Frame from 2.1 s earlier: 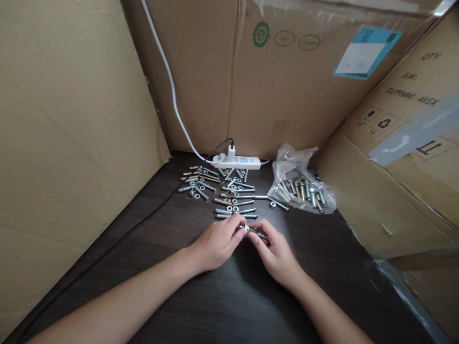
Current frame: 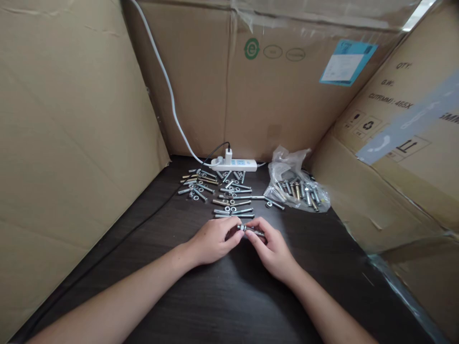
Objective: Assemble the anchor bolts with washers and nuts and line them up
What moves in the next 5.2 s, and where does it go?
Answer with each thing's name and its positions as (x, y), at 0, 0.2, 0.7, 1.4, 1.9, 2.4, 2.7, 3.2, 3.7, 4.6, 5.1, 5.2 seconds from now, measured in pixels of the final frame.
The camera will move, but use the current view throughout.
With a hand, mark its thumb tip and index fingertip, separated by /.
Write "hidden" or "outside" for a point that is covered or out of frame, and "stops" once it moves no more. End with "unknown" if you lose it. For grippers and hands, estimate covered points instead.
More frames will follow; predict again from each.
left hand: (242, 233)/(239, 236) (241, 229)/(235, 237) (238, 234)/(240, 230) (239, 225)/(234, 238) (237, 236)/(243, 231) (240, 235)/(245, 229) (242, 232)/(243, 234) (240, 234)/(243, 234) (238, 231)/(242, 227) (241, 237)/(246, 231) (244, 233)/(246, 232) (244, 233)/(243, 237)

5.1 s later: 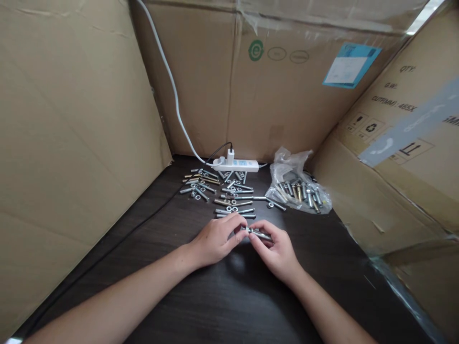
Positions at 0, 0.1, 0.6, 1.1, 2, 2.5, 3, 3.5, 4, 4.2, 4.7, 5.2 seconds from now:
left hand: (246, 233)/(247, 232) (246, 232)/(244, 236) (241, 238)/(247, 232) (241, 238)/(247, 231) (242, 240)/(245, 233) (244, 234)/(244, 236) (240, 237)/(244, 230) (242, 234)/(241, 237) (241, 238)/(244, 233) (242, 236)/(244, 234) (240, 230)/(240, 234) (241, 228)/(239, 236)

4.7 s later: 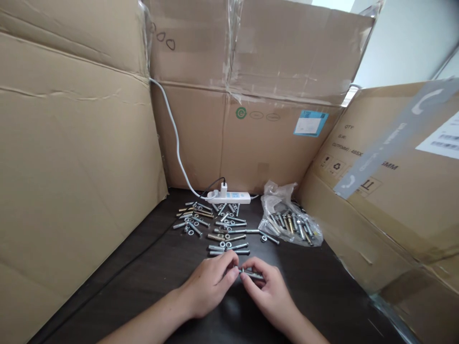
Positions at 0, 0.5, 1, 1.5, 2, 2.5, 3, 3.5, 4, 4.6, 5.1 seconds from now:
silver bolt: (251, 274) (250, 273) (250, 279) (251, 276) (245, 278) (246, 271) (246, 262) (281, 246) (278, 244) (277, 242) (275, 241)
silver hex nut: (237, 270) (235, 269) (230, 278) (230, 281) stops
left hand: (236, 270)/(236, 275) (236, 267)/(235, 277) (234, 284)/(232, 280) (231, 287)/(231, 283) (238, 289)/(237, 281) (241, 276)/(243, 274) (236, 268)/(238, 266) (257, 242)/(255, 242) (255, 242)/(253, 242) (258, 240)/(254, 239) (256, 237)/(257, 239)
right hand: (241, 275)/(239, 275) (241, 274)/(241, 275) (243, 283)/(241, 281) (245, 282)/(245, 281) (253, 275)/(247, 280) (245, 274)/(243, 282) (256, 260)/(257, 274) (285, 247)/(282, 250) (278, 245)/(275, 245) (283, 247)/(277, 244) (279, 246)/(274, 245)

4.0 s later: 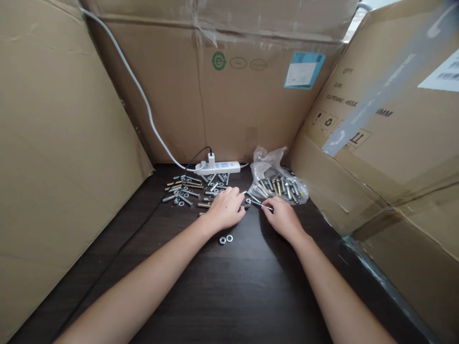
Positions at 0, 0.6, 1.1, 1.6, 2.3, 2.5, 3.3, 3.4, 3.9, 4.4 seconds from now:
silver washer: (229, 238) (229, 238) (229, 238) (222, 238) (252, 208) stops
silver bolt with washer: hidden hidden hidden hidden hidden hidden (288, 194) (288, 193) (278, 188) (225, 222)
silver hex nut: hidden hidden hidden hidden hidden hidden hidden hidden (272, 186) (218, 223)
left hand: (242, 207)/(240, 207) (245, 205)/(242, 204) (242, 202)/(243, 204) (210, 221)/(215, 222) (210, 223)/(217, 223) (210, 224)/(217, 225) (211, 225)/(218, 226) (211, 225)/(218, 226) (213, 226)/(219, 222) (218, 229)/(220, 225)
right hand: (264, 208)/(261, 208) (268, 208)/(263, 207) (263, 207)/(259, 207) (233, 246)/(221, 244) (262, 212)/(256, 203) (283, 203)/(281, 196) (294, 199)/(287, 195) (293, 199)/(288, 194) (284, 194)/(283, 192) (236, 224)/(235, 225)

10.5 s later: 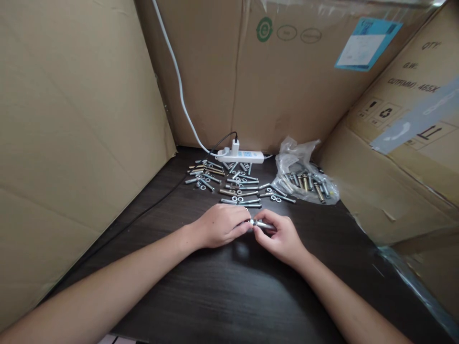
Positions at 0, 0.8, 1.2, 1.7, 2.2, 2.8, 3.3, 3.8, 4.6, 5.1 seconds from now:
left hand: (252, 227)/(247, 227) (249, 226)/(244, 231) (246, 231)/(250, 225) (246, 220)/(243, 225) (249, 231)/(250, 226) (246, 226)/(249, 218) (248, 229)/(248, 225) (248, 227)/(250, 222) (250, 225)/(245, 228) (247, 227)/(252, 221)

